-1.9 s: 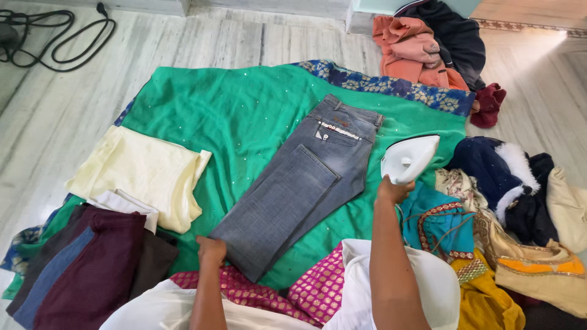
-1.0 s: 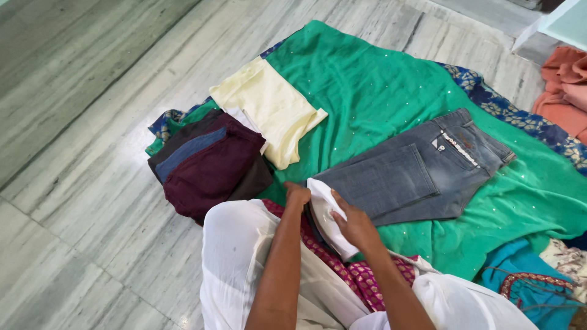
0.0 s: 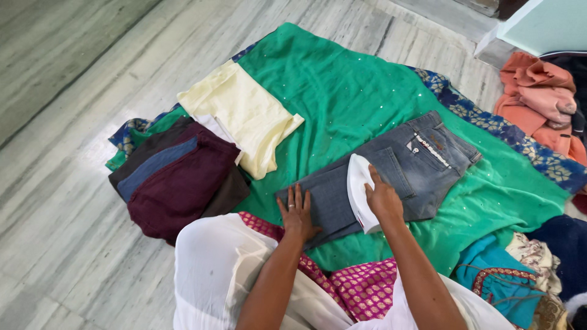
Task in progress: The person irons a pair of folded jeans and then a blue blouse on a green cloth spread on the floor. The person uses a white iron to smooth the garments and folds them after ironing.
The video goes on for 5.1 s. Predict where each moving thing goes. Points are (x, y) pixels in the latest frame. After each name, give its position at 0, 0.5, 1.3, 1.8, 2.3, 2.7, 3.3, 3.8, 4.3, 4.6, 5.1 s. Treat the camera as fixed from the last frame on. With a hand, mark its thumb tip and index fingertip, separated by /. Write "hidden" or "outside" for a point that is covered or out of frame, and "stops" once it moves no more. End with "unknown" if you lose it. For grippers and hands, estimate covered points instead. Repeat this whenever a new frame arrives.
white iron: (363, 192) (377, 175) (342, 224) (353, 204) (391, 178) (391, 179) (417, 219) (416, 220) (443, 211) (441, 211) (446, 209)
grey-blue jeans: (385, 179) (378, 178) (389, 180) (387, 178) (380, 179) (385, 183) (388, 178) (390, 171) (405, 164) (408, 165) (401, 167)
left hand: (321, 231)/(308, 189) (320, 237)/(304, 187) (314, 233)/(295, 185) (313, 234)/(295, 187) (315, 237)/(296, 190) (314, 239)/(296, 189) (311, 203)/(283, 191) (309, 202)/(298, 208) (345, 173)/(338, 179) (376, 161)/(368, 168) (387, 167)/(376, 160)
right hand: (365, 187)/(371, 166) (382, 166)/(391, 149) (342, 216)/(349, 193) (356, 195)/(365, 175) (397, 171)/(411, 156) (397, 172)/(411, 157) (420, 211)/(428, 192) (418, 217)/(432, 193) (446, 207)/(465, 194) (445, 208)/(467, 198) (448, 205)/(472, 198)

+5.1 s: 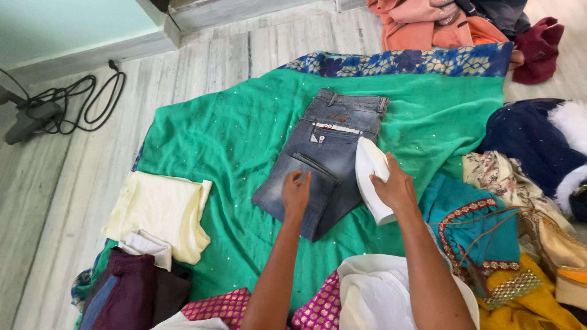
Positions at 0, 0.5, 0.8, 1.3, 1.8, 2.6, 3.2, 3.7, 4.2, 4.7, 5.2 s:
white iron: (374, 180) (377, 181) (380, 174) (387, 178) (302, 231) (274, 234) (282, 207) (318, 224) (319, 221) (315, 219) (295, 241)
grey-blue jeans: (323, 163) (329, 161) (326, 154) (316, 188) (310, 194) (303, 194) (307, 193) (303, 194) (311, 190) (315, 190) (324, 182)
left hand: (308, 175)/(300, 173) (297, 212)/(302, 214) (294, 190)/(294, 193) (278, 246)/(276, 243) (287, 255)/(258, 249) (305, 272)/(267, 242) (309, 271)/(271, 240) (305, 263)/(273, 239) (287, 226)/(265, 212) (262, 220)/(251, 212) (262, 218)/(259, 216)
right hand: (371, 176)/(391, 152) (376, 176)/(394, 152) (379, 170)/(402, 139) (384, 174)/(404, 144) (308, 230)/(299, 203) (271, 233)/(263, 211) (279, 203)/(273, 182) (318, 219)/(310, 196) (315, 218)/(307, 194) (314, 217)/(304, 196) (290, 239)/(275, 221)

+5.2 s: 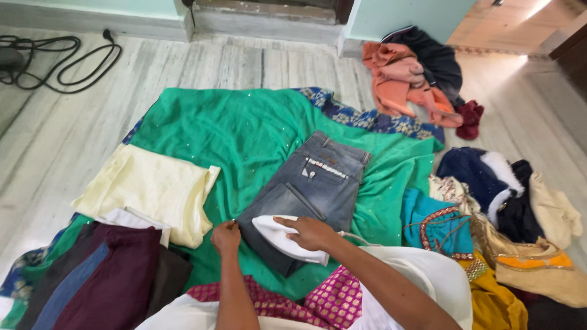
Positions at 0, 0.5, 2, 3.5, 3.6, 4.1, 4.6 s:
white iron: (289, 238) (287, 242) (290, 232) (262, 217) (258, 206) (300, 191) (302, 198)
grey-blue jeans: (305, 197) (305, 191) (306, 197) (295, 195) (296, 195) (292, 195) (288, 203)
left hand: (237, 222)/(232, 220) (243, 216)/(236, 208) (250, 228)/(231, 213) (265, 237)/(261, 251) (264, 237)/(260, 251) (266, 239)/(261, 252) (265, 229)/(265, 242)
right hand: (285, 236)/(272, 217) (285, 236)/(276, 213) (290, 228)/(284, 205) (277, 223)/(272, 199) (274, 216)/(270, 193) (311, 198)/(313, 174) (309, 208)/(319, 182)

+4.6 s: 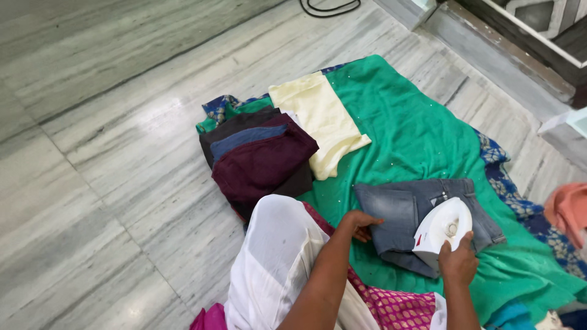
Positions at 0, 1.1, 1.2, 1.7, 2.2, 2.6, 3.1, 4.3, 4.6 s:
white iron: (443, 229) (473, 254) (477, 256) (487, 290) (483, 282) (501, 292) (541, 283) (529, 298) (529, 298)
grey-blue jeans: (422, 222) (417, 222) (420, 221) (402, 212) (400, 214) stops
left hand: (388, 223)/(371, 231) (381, 214)/(375, 206) (385, 211)/(381, 200) (351, 188)/(345, 185) (357, 192)/(350, 193) (360, 195)/(353, 195) (362, 198)/(355, 199) (358, 194)/(349, 196) (358, 195)/(352, 197)
right hand: (444, 242)/(473, 231) (479, 268)/(509, 262) (481, 270)/(509, 263) (489, 285)/(524, 295) (487, 269)/(490, 282) (511, 281)/(527, 304) (521, 294)/(537, 301) (455, 245)/(449, 251) (457, 247)/(452, 251)

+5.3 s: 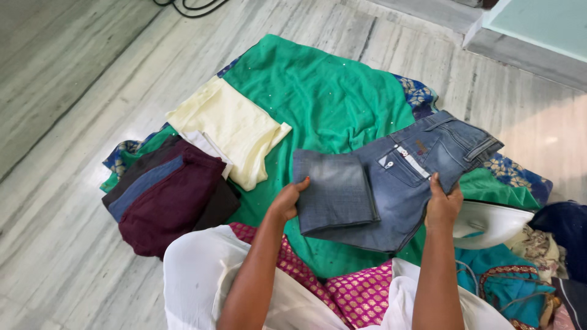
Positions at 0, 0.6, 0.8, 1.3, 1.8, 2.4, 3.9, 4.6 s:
grey-blue jeans: (390, 186) (329, 203) (328, 198) (339, 198) (339, 201) (341, 200) (181, 178) (178, 181)
left hand: (307, 179)/(314, 183) (283, 176)/(288, 192) (305, 185)/(291, 196) (324, 188)/(328, 190) (312, 200)/(301, 201) (322, 202)/(316, 203) (134, 194)/(143, 196) (170, 176)/(115, 165)
right hand: (430, 175)/(437, 166) (319, 247)/(316, 216) (349, 217)/(352, 206) (336, 228)/(344, 212) (347, 242)/(354, 245) (382, 213)/(387, 216) (380, 211)/(378, 207) (369, 219)/(367, 218)

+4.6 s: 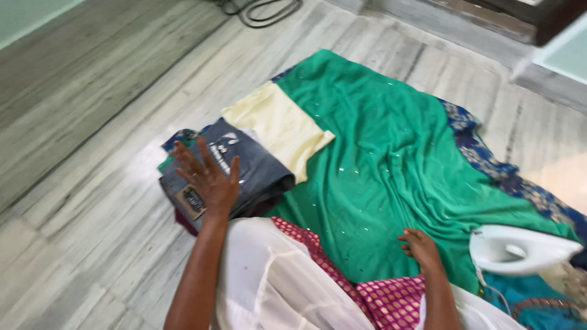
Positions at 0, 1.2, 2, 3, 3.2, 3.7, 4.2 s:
white iron: (518, 251) (518, 251) (520, 207) outside outside outside outside
left hand: (237, 158)/(198, 140) (374, 259)/(376, 206) (375, 262)/(376, 208) (370, 267)/(368, 213) (372, 265)/(370, 211) (384, 263)/(383, 209) (367, 253)/(366, 233)
right hand: (406, 232)/(403, 231) (518, 275)/(549, 273) (522, 213)/(533, 213) outside outside outside outside

